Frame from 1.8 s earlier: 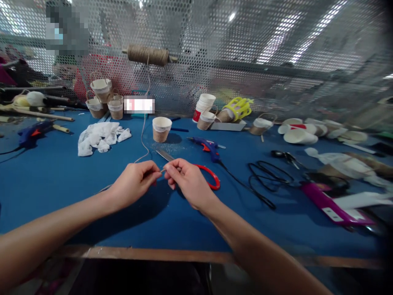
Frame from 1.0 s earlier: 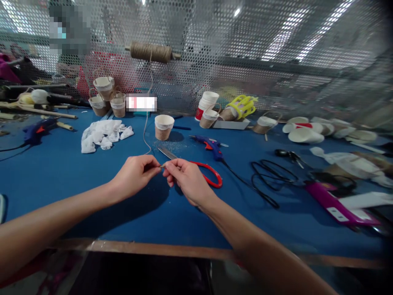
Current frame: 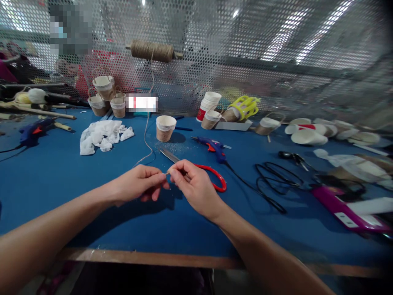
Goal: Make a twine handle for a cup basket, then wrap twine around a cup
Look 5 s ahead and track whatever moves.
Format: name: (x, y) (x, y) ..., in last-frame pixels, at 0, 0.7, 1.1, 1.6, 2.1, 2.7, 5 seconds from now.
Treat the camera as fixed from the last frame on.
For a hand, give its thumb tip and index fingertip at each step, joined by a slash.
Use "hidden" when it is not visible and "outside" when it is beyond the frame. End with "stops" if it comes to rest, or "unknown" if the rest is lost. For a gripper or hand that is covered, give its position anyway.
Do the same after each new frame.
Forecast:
short piece of twine: (166, 174) (164, 173) (165, 173) (166, 175) (164, 171) (162, 168) (161, 166)
blue hot glue gun: (215, 147) (215, 147) (215, 147) (215, 147) (208, 143) (229, 131) (218, 173)
left hand: (167, 173)/(166, 189) (164, 176)/(159, 188) (165, 175)/(163, 182) (164, 177)/(164, 182) (162, 173)/(160, 181) (159, 170)/(158, 174) (157, 168)/(158, 170)
right hand: (170, 169)/(171, 175) (171, 165)/(168, 173) (170, 168)/(170, 175) (168, 167)/(172, 180) (207, 139)/(210, 144) (216, 143)/(218, 142) (198, 178)/(203, 185)

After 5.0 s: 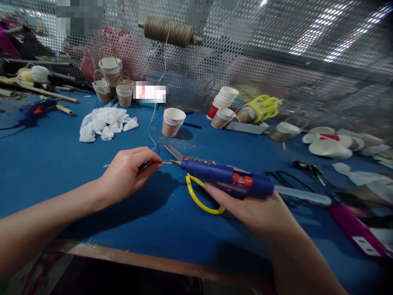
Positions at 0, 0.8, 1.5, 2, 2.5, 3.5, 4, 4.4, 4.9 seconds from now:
blue hot glue gun: (230, 179) (240, 177) (233, 179) (234, 181) (236, 181) (237, 178) (237, 177) (240, 177) (241, 180)
left hand: (159, 164)/(160, 166) (161, 165)/(161, 168) (162, 164)/(161, 171) (162, 163)/(162, 173) (162, 162)/(161, 173) (164, 163)/(160, 179) stops
right hand: (206, 181)/(210, 189) (208, 185)/(205, 177) (207, 184)/(208, 186) (206, 184)/(207, 184) (208, 184)/(211, 189) (207, 188)/(207, 185) stops

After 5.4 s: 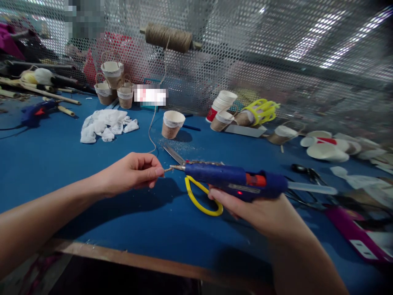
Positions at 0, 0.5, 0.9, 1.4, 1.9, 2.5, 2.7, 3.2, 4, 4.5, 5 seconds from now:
blue hot glue gun: (238, 180) (233, 180) (229, 178) (233, 178) (227, 176) (226, 175) (228, 178) (231, 175) (228, 175) (229, 176) (231, 179)
left hand: (166, 170)/(158, 178) (165, 170)/(158, 175) (165, 172)/(157, 175) (164, 172)/(158, 174) (164, 171)/(155, 172) stops
right hand: (207, 189)/(210, 193) (206, 190)/(205, 189) (208, 187)/(209, 192) (207, 187)/(209, 192) (206, 186)/(212, 195) (205, 187)/(213, 199) (205, 187)/(215, 201) (205, 186)/(214, 198) (206, 185)/(211, 194) stops

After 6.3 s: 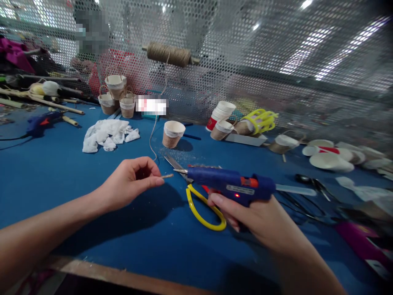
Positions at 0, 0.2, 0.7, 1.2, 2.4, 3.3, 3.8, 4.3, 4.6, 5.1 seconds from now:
short piece of twine: (165, 176) (165, 175) (141, 196) (141, 196) (140, 196) (141, 196) (140, 195) (140, 195) (139, 193) (166, 182)
blue hot glue gun: (233, 184) (239, 187) (237, 186) (230, 189) (234, 189) (228, 185) stops
left hand: (164, 179)/(156, 180) (165, 178)/(157, 182) (168, 177)/(158, 185) (167, 178)/(158, 185) (167, 178)/(159, 186) (168, 176)/(160, 185) (167, 176)/(159, 184) (165, 173)/(161, 184) (165, 174)/(160, 184) (166, 183)/(161, 191)
right hand: (208, 194)/(217, 206) (210, 195)/(209, 199) (207, 195)/(207, 198) (205, 196)/(204, 196) (205, 196)/(203, 197) (204, 192)/(203, 196) (204, 195)/(201, 197) (204, 196)/(203, 198) (205, 197)/(203, 196) (205, 198)/(202, 201)

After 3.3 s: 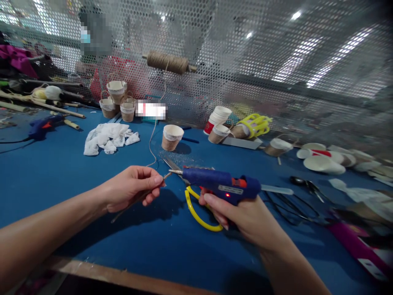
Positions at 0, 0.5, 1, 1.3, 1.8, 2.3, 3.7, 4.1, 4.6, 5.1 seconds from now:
short piece of twine: (142, 197) (141, 196) (141, 196) (140, 194) (166, 184) (167, 181) (166, 181) (161, 174) (161, 168) (159, 167)
blue hot glue gun: hidden hidden hidden hidden hidden hidden hidden (234, 164) (223, 163) (225, 161)
left hand: (168, 178)/(161, 187) (167, 178)/(159, 186) (165, 175)/(161, 185) (165, 176)/(160, 185) (166, 184)/(161, 192) (165, 180)/(160, 189) (165, 183)/(158, 185) (157, 175)/(156, 177) (154, 170)/(159, 172) (153, 169)/(158, 175)
right hand: (203, 192)/(201, 197) (202, 196)/(200, 198) (203, 196)/(201, 199) (204, 198)/(201, 197) (204, 199)/(201, 202) (206, 193)/(207, 202) (204, 190)/(204, 194) (218, 163)/(220, 170) (222, 165)/(224, 173) (221, 167)/(223, 170)

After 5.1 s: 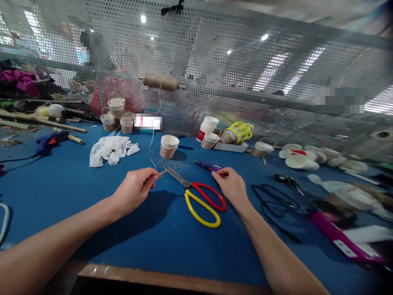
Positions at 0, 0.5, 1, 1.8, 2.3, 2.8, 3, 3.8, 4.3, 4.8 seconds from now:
short piece of twine: (161, 174) (163, 177) (164, 179) (166, 182) (165, 180) (155, 197) (154, 202) (168, 182) (168, 182) (157, 202)
left hand: (156, 176)/(160, 181) (161, 178)/(164, 185) (164, 178)/(165, 185) (166, 183)/(167, 191) (168, 178)/(170, 187) (169, 182)/(171, 190) (169, 181)/(167, 190) (170, 181)/(167, 189) (171, 182)/(165, 192) (170, 184)/(171, 194)
right hand: (214, 172)/(216, 174) (210, 172)/(210, 173) (206, 174)/(208, 174) (211, 176)/(215, 176) (201, 170)/(199, 176) (180, 169)/(173, 174) (170, 182)/(166, 183) (171, 180)/(169, 184) (170, 181)/(166, 184) (181, 173)/(174, 174)

